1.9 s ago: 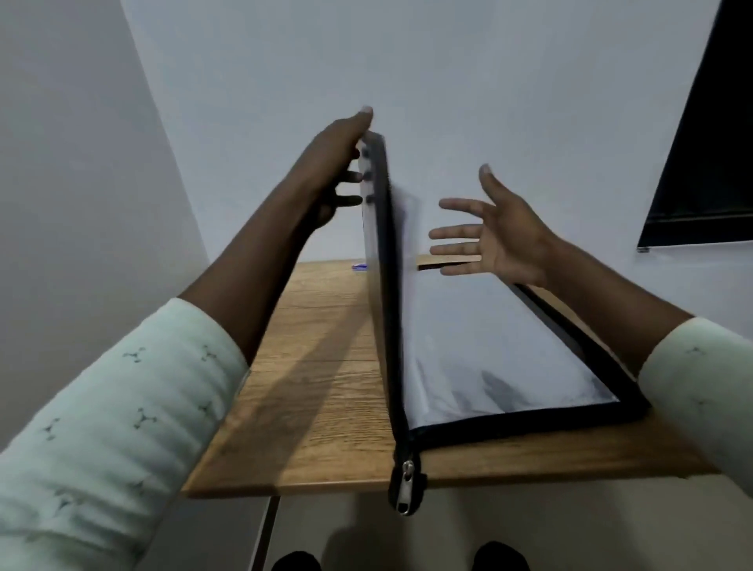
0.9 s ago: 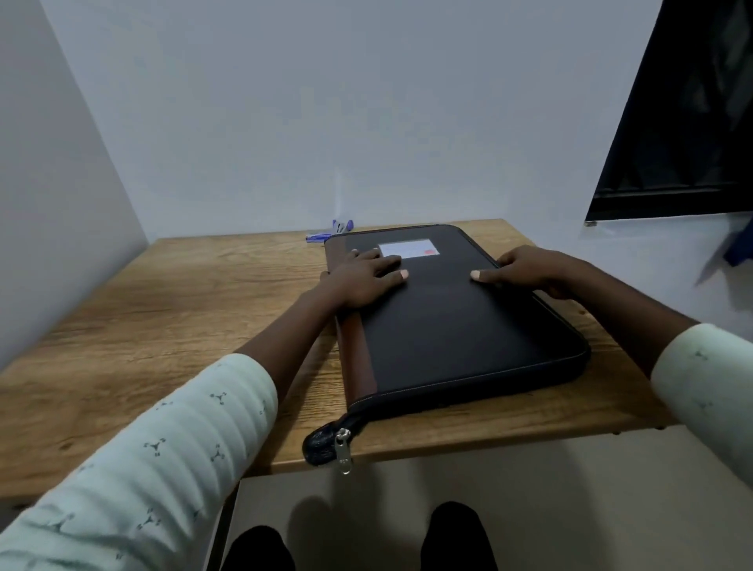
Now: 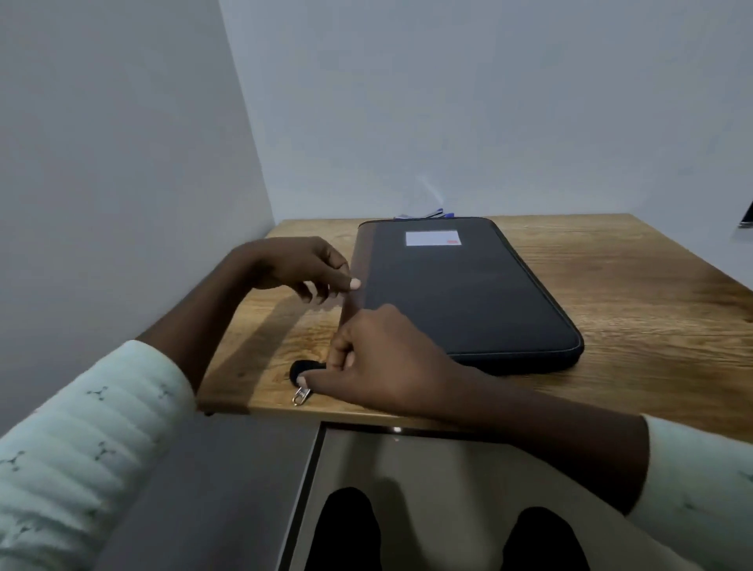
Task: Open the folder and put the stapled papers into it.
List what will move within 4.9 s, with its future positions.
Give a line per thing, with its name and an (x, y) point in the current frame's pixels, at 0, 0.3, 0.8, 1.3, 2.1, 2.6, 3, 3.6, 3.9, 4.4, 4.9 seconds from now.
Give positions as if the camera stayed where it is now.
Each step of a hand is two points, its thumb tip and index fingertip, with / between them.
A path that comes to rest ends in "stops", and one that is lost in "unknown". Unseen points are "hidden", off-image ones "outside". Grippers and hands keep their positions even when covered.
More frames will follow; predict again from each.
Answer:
black zip folder: (456, 288) (452, 293) (451, 297) (451, 295) (462, 296) (460, 297) (433, 295) (431, 291) (437, 291) (436, 301) (423, 307)
left hand: (358, 288)/(340, 299) (310, 350)/(315, 353) (302, 381)/(331, 375) (308, 391)/(329, 372) (322, 385)/(329, 371) (329, 393)/(328, 396) (304, 370)/(295, 366) (525, 291)/(517, 257) (512, 316)/(507, 281) (512, 340)/(515, 300) (583, 357)/(537, 280)
right hand: (300, 376)/(337, 384) (275, 386)/(317, 361) (295, 383)/(321, 367) (299, 406)/(325, 384) (360, 373)/(388, 392) (383, 372)/(415, 399) (488, 352)/(527, 379) (526, 360)/(546, 378) (572, 353)/(595, 370) (552, 311)/(575, 319) (543, 313)/(549, 321)

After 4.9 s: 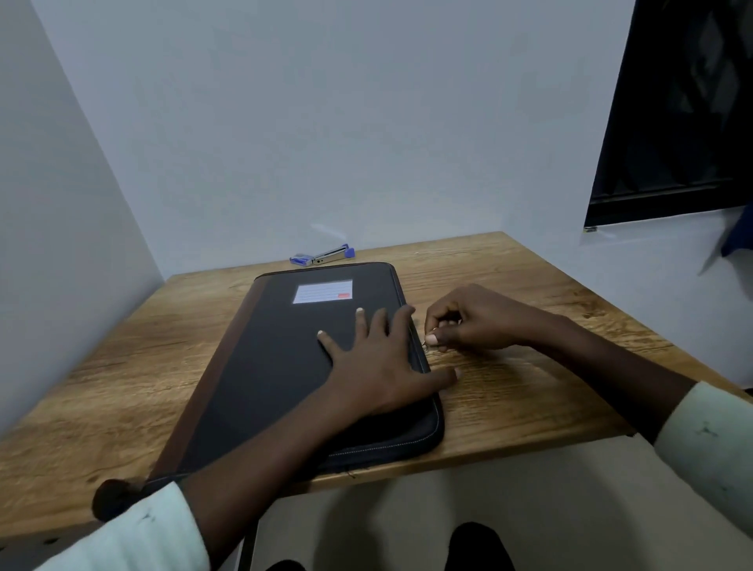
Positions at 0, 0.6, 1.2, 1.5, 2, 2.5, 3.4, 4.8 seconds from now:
black zip folder: (312, 353) (301, 350) (287, 355) (288, 357) (281, 372) (263, 368) (268, 388) (277, 393)
left hand: (458, 377)/(417, 308) (374, 416)/(398, 345) (431, 340)/(417, 272) (425, 331)/(421, 279) (412, 353)/(426, 303) (407, 324)/(410, 310) (438, 387)/(467, 363) (298, 319)/(290, 301)
right hand: (426, 339)/(431, 345) (423, 324)/(431, 328) (428, 318)/(434, 313) (427, 319)/(438, 312) (454, 303)/(460, 301) (435, 308)/(439, 306) (395, 283)/(395, 281) (393, 439)/(334, 356)

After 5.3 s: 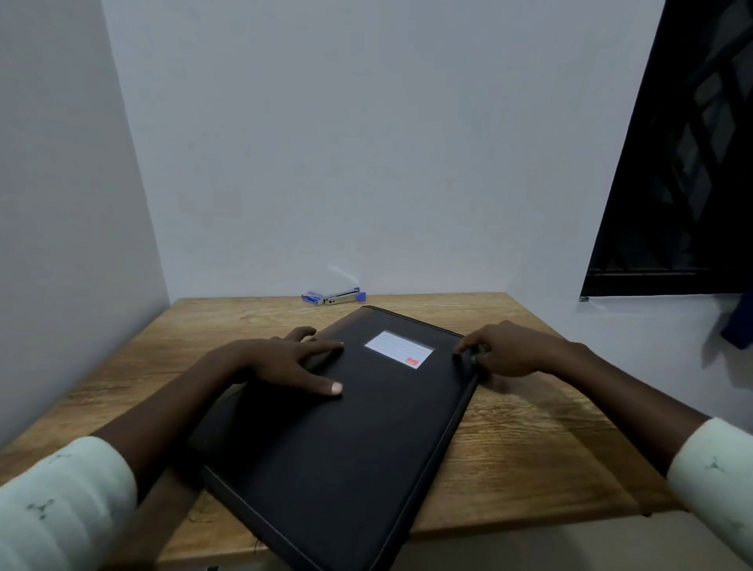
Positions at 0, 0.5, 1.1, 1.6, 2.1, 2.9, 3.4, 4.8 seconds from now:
black zip folder: (347, 412) (414, 386) (441, 377) (470, 352) (474, 345) (494, 347) (494, 343) (494, 335)
left hand: (344, 385)/(342, 341) (398, 365)/(368, 335) (406, 431)/(405, 360) (468, 387)/(441, 343) (474, 371)/(447, 337) (501, 369)/(470, 338) (434, 324)/(414, 308) (321, 306)/(330, 296)
right hand: (475, 358)/(450, 353) (395, 360)/(414, 363) (425, 381)/(439, 345) (458, 349)/(473, 335) (461, 332)/(469, 317) (481, 332)/(488, 318) (460, 307)/(468, 299) (357, 304)/(355, 305)

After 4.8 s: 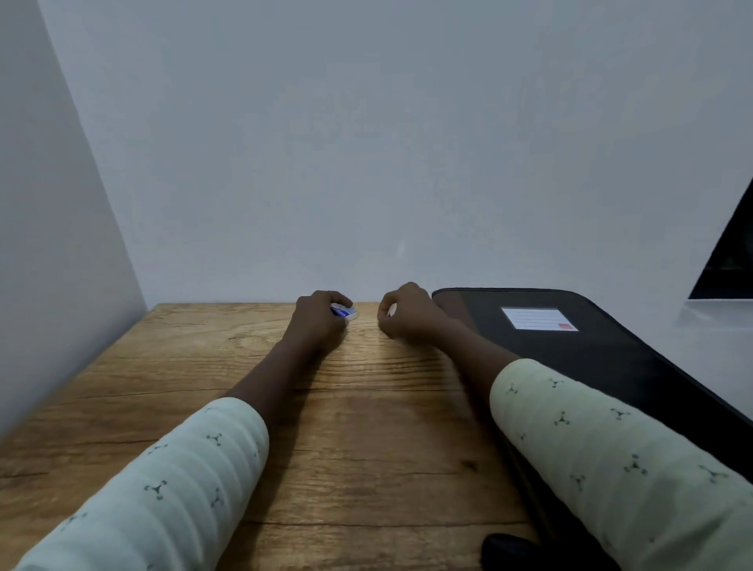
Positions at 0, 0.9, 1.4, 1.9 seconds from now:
small blue staple box: (342, 311) (402, 306) stops
left hand: (337, 320)/(348, 305) (393, 318)/(404, 299) (395, 317)/(395, 293) (402, 315)/(403, 303)
right hand: (385, 319)/(381, 319) (409, 328)/(410, 292) (426, 327)/(424, 289) (430, 328)/(425, 305)

